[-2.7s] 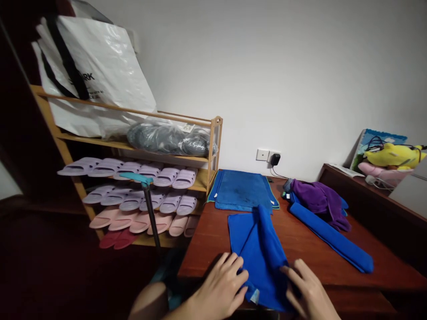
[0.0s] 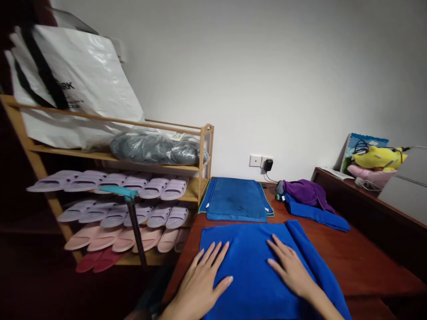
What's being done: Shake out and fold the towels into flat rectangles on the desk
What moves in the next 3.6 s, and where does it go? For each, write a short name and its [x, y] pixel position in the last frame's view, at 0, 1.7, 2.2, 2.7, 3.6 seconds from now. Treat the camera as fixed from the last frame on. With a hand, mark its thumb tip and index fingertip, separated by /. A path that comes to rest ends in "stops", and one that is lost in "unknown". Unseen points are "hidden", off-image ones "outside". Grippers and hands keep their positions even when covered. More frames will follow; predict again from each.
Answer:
blue towel with white tag: [260, 271] [263, 257] [263, 259] [261, 264] [269, 266]
left hand: [227, 279]/[228, 247] [206, 262]/[207, 241] [205, 264]/[207, 243] [233, 241]/[234, 223] [208, 239]/[210, 229]

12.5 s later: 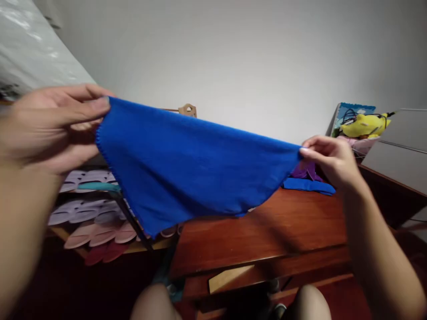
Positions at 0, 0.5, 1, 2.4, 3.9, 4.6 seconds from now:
blue towel with white tag: [197, 169] [233, 233] [236, 225] [234, 253] [231, 215] [234, 249]
stack of folded teal-blue towels: [197, 186] [197, 186] [197, 186] [197, 186] [197, 186] [281, 233]
right hand: [301, 153]/[302, 152] [278, 168]/[283, 170] [259, 177]/[262, 178] [270, 220]/[276, 218] [242, 189]/[244, 182] [282, 281]/[305, 260]

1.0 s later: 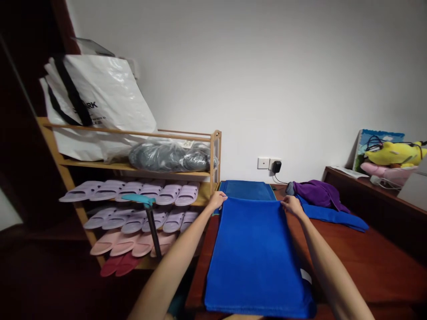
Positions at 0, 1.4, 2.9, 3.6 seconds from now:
blue towel with white tag: [256, 253] [258, 287] [250, 241] [257, 283]
stack of folded teal-blue towels: [248, 190] [248, 190] [248, 190] [321, 281]
left hand: [230, 193]/[228, 191] [220, 246]/[216, 244] [239, 213]/[237, 204] [248, 262]/[251, 243]
right hand: [279, 201]/[282, 202] [297, 254]/[302, 252] [262, 213]/[263, 205] outside/[341, 313]

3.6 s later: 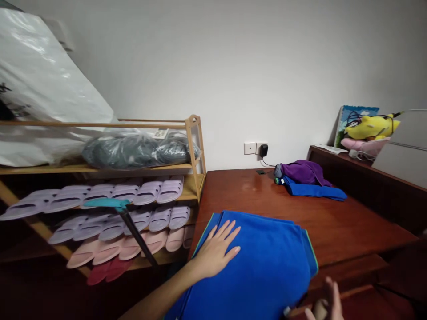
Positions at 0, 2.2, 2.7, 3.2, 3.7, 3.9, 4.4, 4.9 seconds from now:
purple towel: [304, 172] [304, 172] [296, 171] [280, 189] [251, 220] [249, 224] [253, 235] [241, 237]
rolled blue towel: [316, 191] [316, 191] [316, 191] [316, 191] [316, 191] [316, 191] [333, 222] [320, 209]
left hand: [239, 248]/[242, 229] [231, 243]/[236, 229] [229, 233]/[232, 230] [227, 232]/[229, 234] [228, 233]/[226, 211] [238, 250]/[240, 225] [234, 252]/[236, 246] [229, 251]/[233, 235]

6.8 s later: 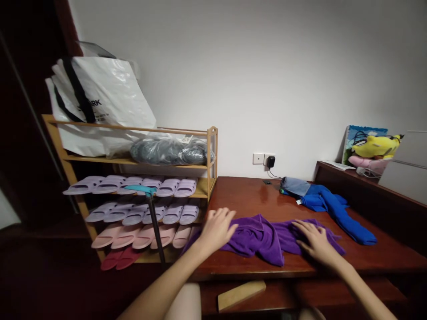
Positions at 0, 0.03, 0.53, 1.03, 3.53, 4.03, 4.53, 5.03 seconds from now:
purple towel: [264, 238] [263, 238] [261, 226] [267, 237] hidden [257, 230] [267, 221] [260, 217]
rolled blue towel: [347, 220] [347, 220] [347, 220] [347, 220] [347, 220] [347, 220] [347, 220] [325, 196]
crumpled blue towel: [314, 201] [314, 201] [314, 201] [314, 201] [314, 201] [314, 201] [314, 201] [312, 176]
left hand: [235, 225]/[235, 216] [241, 227]/[242, 215] [231, 205]/[236, 204] [241, 227]/[244, 212] unknown
right hand: [298, 236]/[293, 224] [295, 236]/[289, 223] [311, 228]/[305, 222] [252, 244]/[248, 231] unknown

